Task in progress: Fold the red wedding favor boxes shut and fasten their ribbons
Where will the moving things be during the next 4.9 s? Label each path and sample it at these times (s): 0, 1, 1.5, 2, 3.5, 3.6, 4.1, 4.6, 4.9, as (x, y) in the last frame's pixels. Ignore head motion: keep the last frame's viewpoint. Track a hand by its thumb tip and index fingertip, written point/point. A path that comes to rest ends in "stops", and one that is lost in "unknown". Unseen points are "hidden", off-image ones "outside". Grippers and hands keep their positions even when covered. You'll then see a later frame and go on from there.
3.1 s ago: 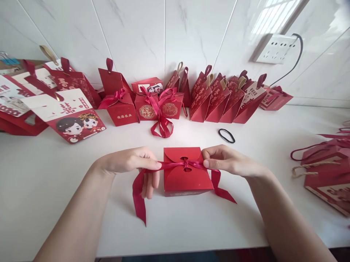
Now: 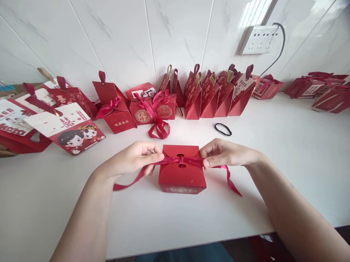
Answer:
red favor box with satin ribbon: (182, 168) (184, 172) (185, 171) (183, 169) (186, 180) stops
left hand: (168, 156)/(154, 166) (161, 174)/(156, 182) (161, 172)/(155, 183) (155, 178)/(150, 190) (182, 147)/(177, 152) (181, 143)/(176, 146) (183, 144)/(176, 147) (179, 158)/(178, 158) (173, 162)/(179, 165)
right hand: (201, 169)/(215, 167) (207, 172)/(212, 171) (207, 170)/(213, 170) (214, 171)/(218, 175) (182, 158)/(177, 165) (181, 159)/(179, 167) (183, 156)/(180, 161) (186, 157)/(185, 159) (185, 157)/(188, 160)

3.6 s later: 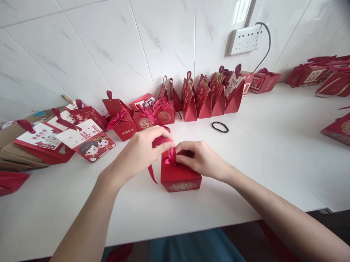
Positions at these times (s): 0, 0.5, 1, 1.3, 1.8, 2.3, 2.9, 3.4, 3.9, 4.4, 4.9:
left hand: (173, 143)/(170, 146) (177, 143)/(172, 147) (175, 155)/(174, 156) (170, 159)/(174, 161) (174, 155)/(174, 159) (175, 154)/(179, 162) (173, 152)/(168, 158) (171, 157)/(163, 161) (169, 159)/(160, 161) (169, 159)/(161, 162) (165, 157)/(159, 162)
right hand: (176, 156)/(174, 162) (177, 153)/(175, 158) (180, 154)/(179, 156) (180, 154)/(181, 157) (179, 154)/(181, 155) (180, 154)/(182, 155) (179, 153)/(182, 155) (189, 154)/(184, 165) (185, 161)/(182, 164) (183, 159)/(183, 165) (188, 159)/(187, 165)

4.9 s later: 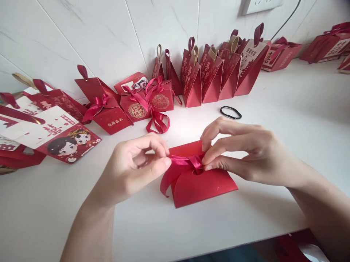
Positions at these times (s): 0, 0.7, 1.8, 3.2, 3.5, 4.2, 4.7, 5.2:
red favor box with satin ribbon: (199, 175) (200, 178) (201, 180) (201, 187) (203, 184) (202, 178) (204, 182) (203, 178)
left hand: (170, 160)/(160, 167) (166, 168)/(155, 171) (177, 187)/(163, 189) (183, 197)/(172, 189) (183, 188)/(168, 188) (166, 174)/(159, 182) (181, 140)/(180, 149) (180, 146)/(172, 156)
right hand: (205, 161)/(204, 170) (214, 172)/(218, 180) (216, 178)/(214, 181) unknown

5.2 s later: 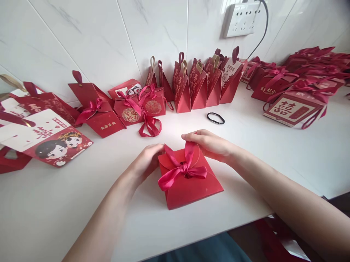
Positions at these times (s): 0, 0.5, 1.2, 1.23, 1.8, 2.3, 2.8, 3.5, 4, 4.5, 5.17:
red favor box with satin ribbon: (189, 175) (189, 176) (188, 178) (188, 178) (190, 180) (190, 181) (191, 181) (190, 180) (191, 181) (191, 180) (196, 188)
left hand: (169, 148)/(162, 157) (160, 160)/(144, 178) (172, 186)/(150, 194) (172, 187)/(150, 194) (168, 192)/(145, 198) (166, 192)/(145, 196) (167, 191)/(144, 193) (167, 194)/(154, 214) (165, 194)/(154, 208) (168, 224)/(159, 211) (171, 184)/(145, 205)
right hand: (176, 139)/(190, 149) (202, 145)/(229, 160) (200, 173)/(219, 175) (200, 172)/(218, 174) (208, 172)/(224, 167) (213, 171)/(227, 167) (212, 171)/(226, 167) (210, 177)/(223, 178) (213, 180)/(224, 180) (211, 168)/(207, 156) (218, 161)/(214, 153)

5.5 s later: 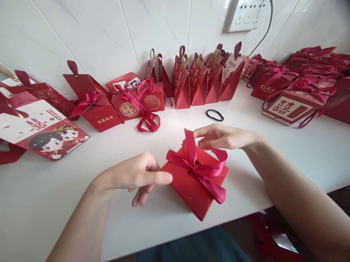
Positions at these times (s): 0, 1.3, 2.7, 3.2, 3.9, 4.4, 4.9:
red favor box with satin ribbon: (196, 178) (170, 147) (171, 146) (171, 147) (170, 133) stops
left hand: (178, 181)/(147, 194) (165, 142)/(159, 123) (166, 142)/(158, 125) (166, 141)/(158, 124) (168, 146)/(154, 114) (163, 152)/(156, 122) (152, 124)/(148, 138)
right hand: (204, 150)/(189, 148) (184, 164)/(173, 117) (191, 138)/(182, 145) (187, 164)/(176, 116) (183, 150)/(178, 110) (182, 149)/(178, 110) (179, 152)/(177, 109)

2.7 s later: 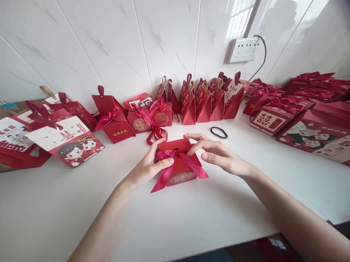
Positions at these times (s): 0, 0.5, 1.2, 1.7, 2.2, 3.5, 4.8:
red favor box with satin ribbon: (178, 161) (179, 161) (178, 149) (178, 147) (177, 148) (176, 149) (175, 151)
left hand: (174, 157)/(167, 140) (175, 156)/(167, 139) (176, 160)/(164, 131) (171, 165)/(165, 137) (163, 140)/(158, 152) (159, 146)/(159, 156) (154, 145)/(154, 153)
right hand: (197, 155)/(189, 161) (193, 178)/(184, 133) (189, 165)/(185, 128) (188, 164)/(186, 128) (185, 166)/(185, 128) (194, 139)/(198, 149) (182, 167)/(187, 127)

